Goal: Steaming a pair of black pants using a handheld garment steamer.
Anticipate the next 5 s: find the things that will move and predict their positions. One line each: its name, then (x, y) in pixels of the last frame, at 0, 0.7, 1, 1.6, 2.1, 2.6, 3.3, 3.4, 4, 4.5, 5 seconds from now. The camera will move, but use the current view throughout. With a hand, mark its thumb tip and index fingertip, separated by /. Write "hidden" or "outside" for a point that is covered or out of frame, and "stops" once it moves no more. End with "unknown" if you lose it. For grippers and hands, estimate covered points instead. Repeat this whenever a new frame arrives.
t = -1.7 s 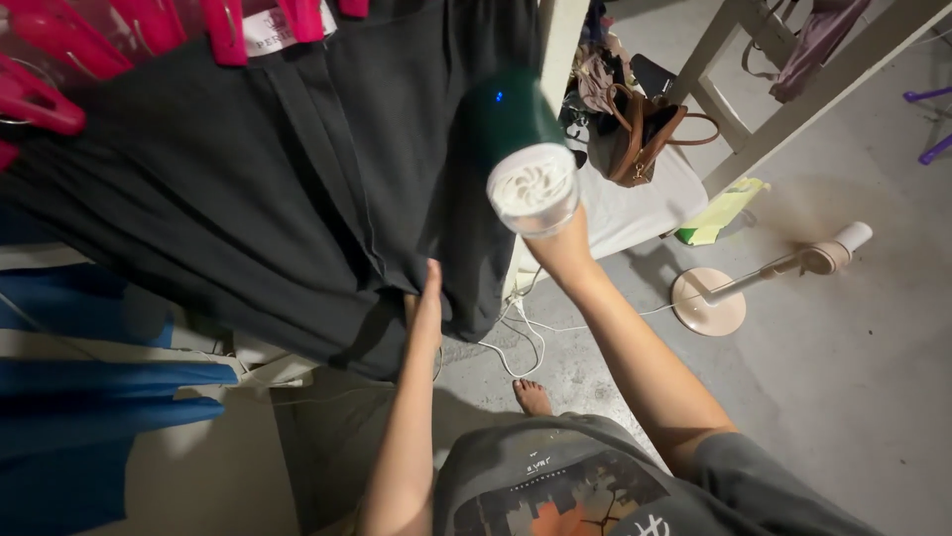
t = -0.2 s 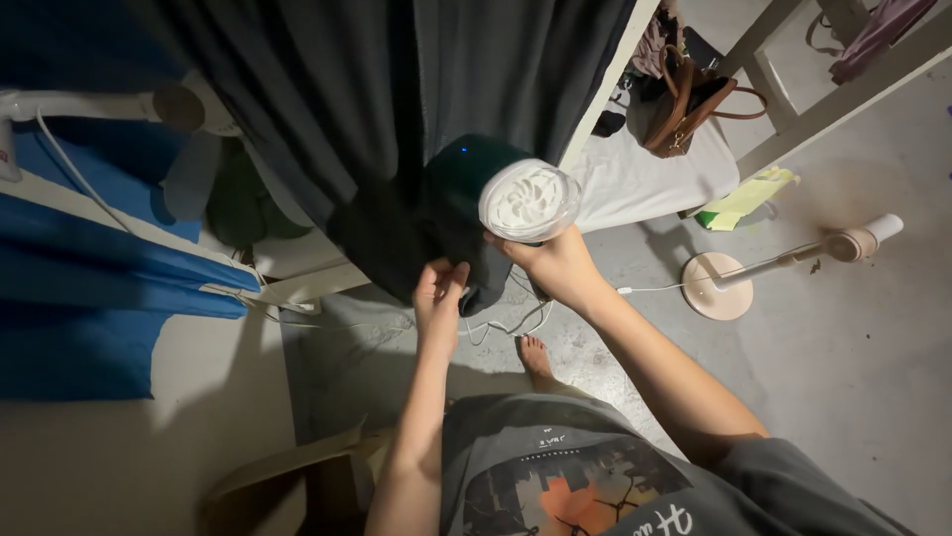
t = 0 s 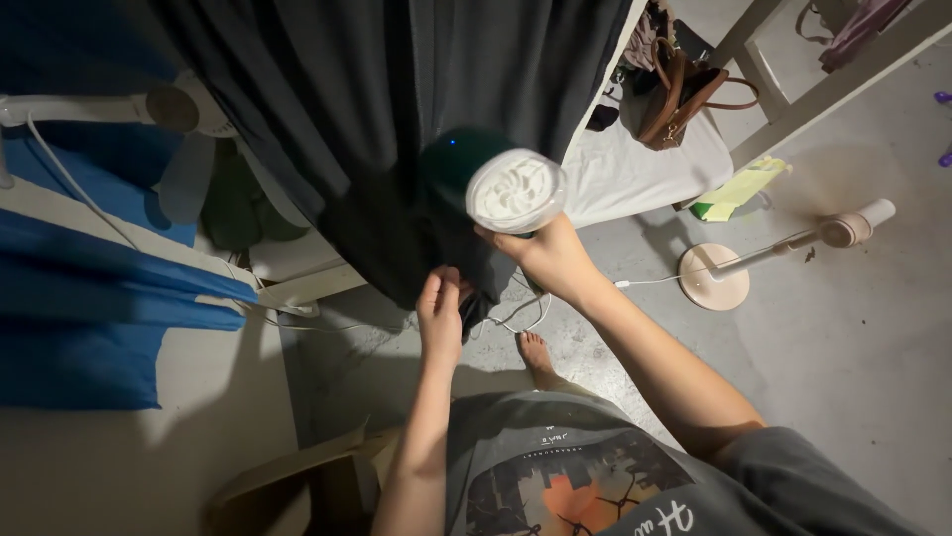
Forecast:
green and white handheld garment steamer: (498, 182) (482, 242) (466, 221) (490, 239) (520, 247) (527, 241) (523, 184) (519, 159) (575, 118) (602, 116) (604, 196)
black pants: (402, 119) (407, 121) (401, 123) (413, 112) (396, 120) (408, 113) (397, 112) (390, 115) (381, 112) (383, 112) (394, 102)
left hand: (453, 273)/(457, 267) (486, 281)/(481, 272) (493, 277)/(485, 272) (492, 288)/(483, 278) (493, 296)/(495, 287) (524, 312)/(523, 310) (524, 316)/(518, 313) (521, 316)/(513, 304) (525, 316)/(517, 304) (540, 299)/(526, 275) (543, 298)/(532, 278)
right hand: (487, 238)/(489, 209) (493, 287)/(507, 243) (487, 265)/(499, 229) (510, 279)/(526, 225) (521, 284)/(527, 253) (524, 274)/(536, 231) (518, 233)/(521, 201) (509, 213)/(514, 178) (558, 168)/(582, 134) (579, 174)/(588, 144) (588, 244)/(595, 216)

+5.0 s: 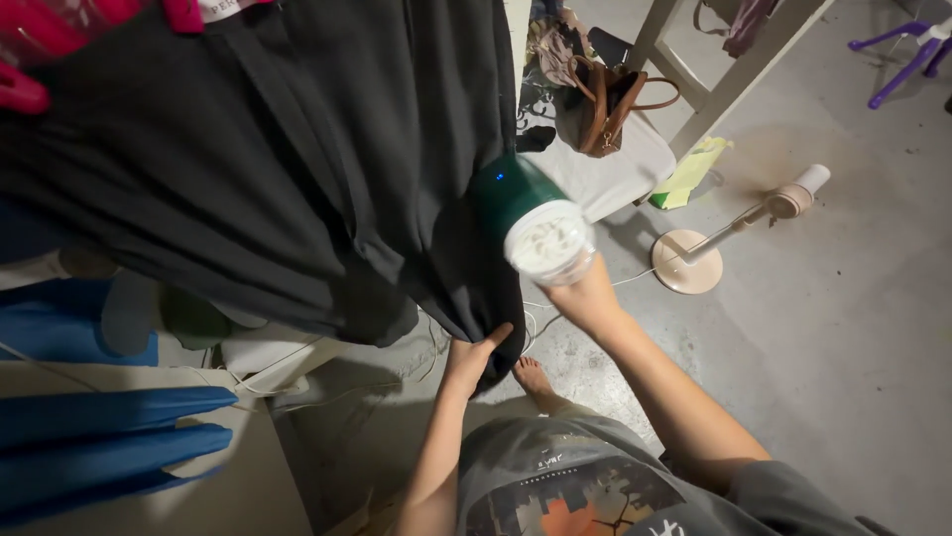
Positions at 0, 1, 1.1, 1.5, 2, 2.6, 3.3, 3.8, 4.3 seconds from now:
green and white handheld garment steamer: (534, 222) (485, 135) (494, 89) (507, 219) (518, 231) (512, 311) (545, 325) (524, 214) (494, 257)
black pants: (320, 171) (290, 194) (291, 195) (322, 168) (355, 190) (359, 243) (389, 250) (426, 226) (390, 244)
left hand: (506, 326)/(494, 306) (487, 335)/(473, 316) (489, 337)/(472, 316) (496, 343)/(489, 324) (511, 384)/(500, 356) (531, 416)/(511, 399) (527, 406)/(540, 405) (571, 401)/(558, 397) (564, 417)/(546, 415)
right hand: (529, 270)/(530, 242) (477, 193)/(483, 158) (477, 152)/(491, 108) (503, 264)/(505, 230) (512, 277)/(512, 242) (516, 352)/(509, 329) (560, 368)/(545, 350) (527, 253)/(532, 224) (506, 295)/(507, 260)

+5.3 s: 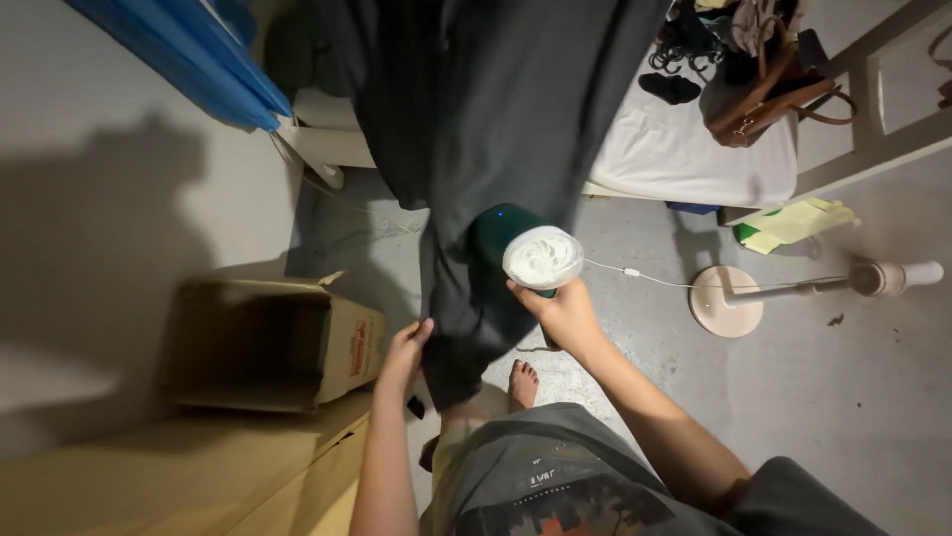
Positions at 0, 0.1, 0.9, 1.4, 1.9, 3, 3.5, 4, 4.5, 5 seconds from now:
green and white handheld garment steamer: (530, 250) (528, 248) (531, 226) (528, 232) (504, 257) (538, 221) (550, 168) (583, 14) (539, 243) (520, 306)
black pants: (476, 127) (473, 129) (464, 122) (473, 109) (478, 111) (498, 106) (504, 90) (490, 104) (492, 108) (471, 132)
left hand: (428, 322)/(434, 324) (432, 315)/(437, 319) (416, 310)/(420, 309) (414, 303)/(420, 305) (450, 308)/(428, 292) (514, 322)/(514, 316) (514, 319)/(511, 314) (519, 329)/(512, 320) (512, 339)/(511, 330) (497, 360)/(496, 356)
right hand: (513, 287)/(517, 265) (512, 286)/(516, 265) (509, 261)/(515, 245) (507, 269)/(511, 251) (491, 300)/(492, 275) (532, 264)/(529, 230) (534, 207)/(543, 175) (549, 62)/(568, 33) (531, 275)/(538, 253) (517, 344)/(515, 328)

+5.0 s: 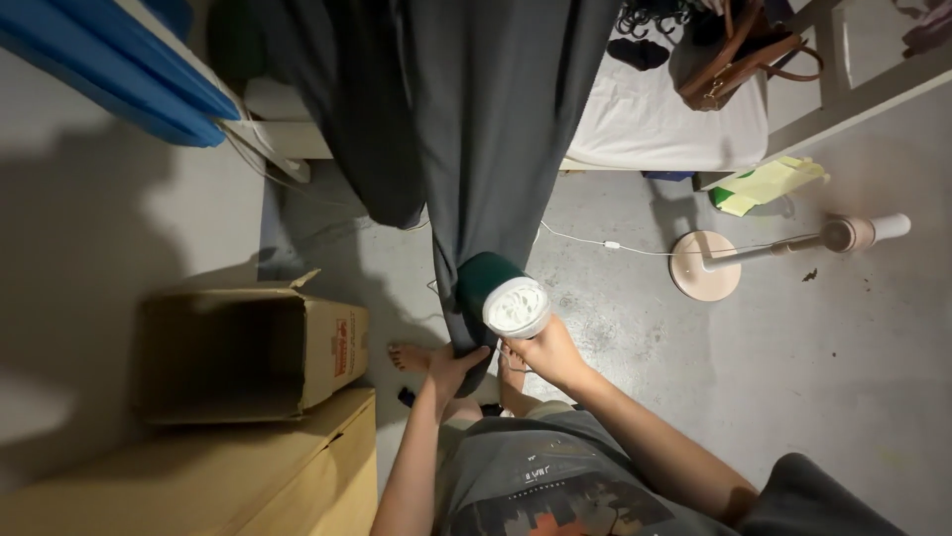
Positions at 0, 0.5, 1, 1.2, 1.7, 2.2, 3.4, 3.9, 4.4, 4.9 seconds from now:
green and white handheld garment steamer: (504, 296) (492, 318) (489, 297) (488, 309) (475, 327) (478, 308) (483, 283) (491, 318) (488, 321) (500, 325)
black pants: (446, 119) (446, 141) (455, 150) (462, 153) (441, 168) (448, 178) (476, 199) stops
left hand: (484, 350)/(484, 346) (475, 359)/(475, 354) (480, 382)/(479, 371) (483, 393)/(479, 382) (464, 384)/(456, 370) (476, 404)/(478, 393) (472, 409)/(469, 393) (465, 400)/(463, 397) (452, 395)/(451, 394) (435, 382)/(431, 380)
right hand: (503, 335)/(500, 319) (495, 355)/(493, 325) (486, 334)/(482, 309) (487, 345)/(483, 318) (473, 358)/(476, 341) (474, 336)/(476, 318) (475, 313)/(475, 294) (482, 344)/(488, 324) (478, 347)/(483, 331) (490, 352)/(488, 342)

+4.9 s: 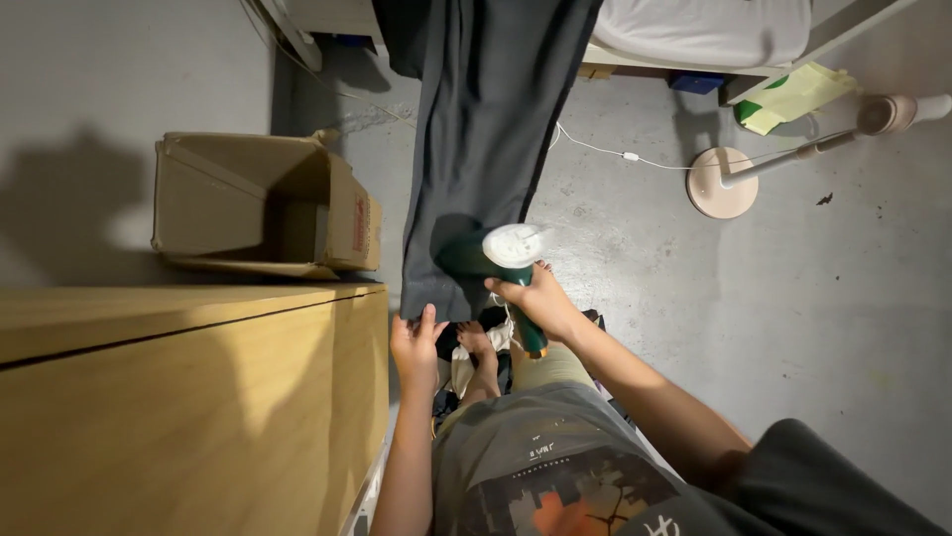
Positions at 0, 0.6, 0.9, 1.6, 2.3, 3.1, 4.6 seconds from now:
green and white handheld garment steamer: (503, 256) (482, 263) (480, 257) (454, 285) (442, 280) (442, 260) (466, 239)
black pants: (483, 112) (480, 106) (484, 108) (469, 102) (462, 101) (474, 95) (498, 82)
left hand: (429, 308)/(425, 305) (418, 304)/(416, 305) (413, 304)/(413, 310) (384, 307)/(379, 307) (383, 308)/(381, 311) (385, 310)/(388, 313) (420, 305)/(425, 296)
right hand: (491, 285)/(488, 273) (472, 295)/(474, 275) (473, 291)/(471, 271) (466, 322)/(456, 298) (457, 314)/(451, 276) (457, 298)/(446, 272) (453, 271)/(460, 252)

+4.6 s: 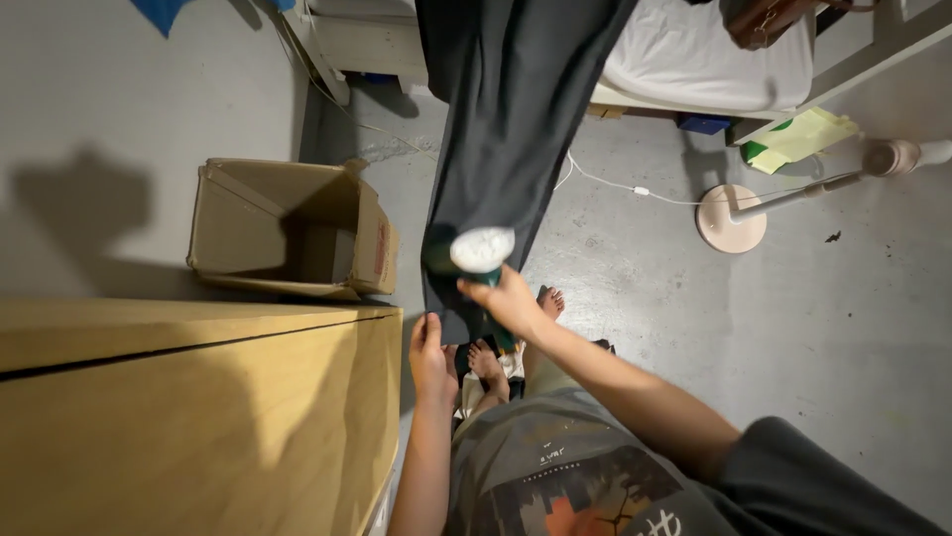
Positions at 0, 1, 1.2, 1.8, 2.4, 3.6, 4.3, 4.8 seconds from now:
green and white handheld garment steamer: (476, 255) (486, 208) (484, 185) (499, 240) (581, 253) (554, 261) (534, 218) (524, 244)
black pants: (509, 112) (507, 97) (523, 92) (516, 103) (538, 118) (539, 105) (552, 88) (546, 88)
left hand: (430, 318)/(435, 311) (455, 335)/(453, 329) (458, 338)/(456, 336) (461, 312)/(453, 300) (489, 322)/(492, 314) (514, 327)/(512, 312) (531, 321)/(523, 307) (491, 278)/(497, 278)
right hand: (463, 285)/(470, 267) (472, 238)/(478, 216) (473, 214)/(481, 194) (489, 267)/(494, 249) (564, 278)/(567, 264) (542, 283)/(553, 269) (514, 239)/(526, 224) (510, 271)/(515, 254)

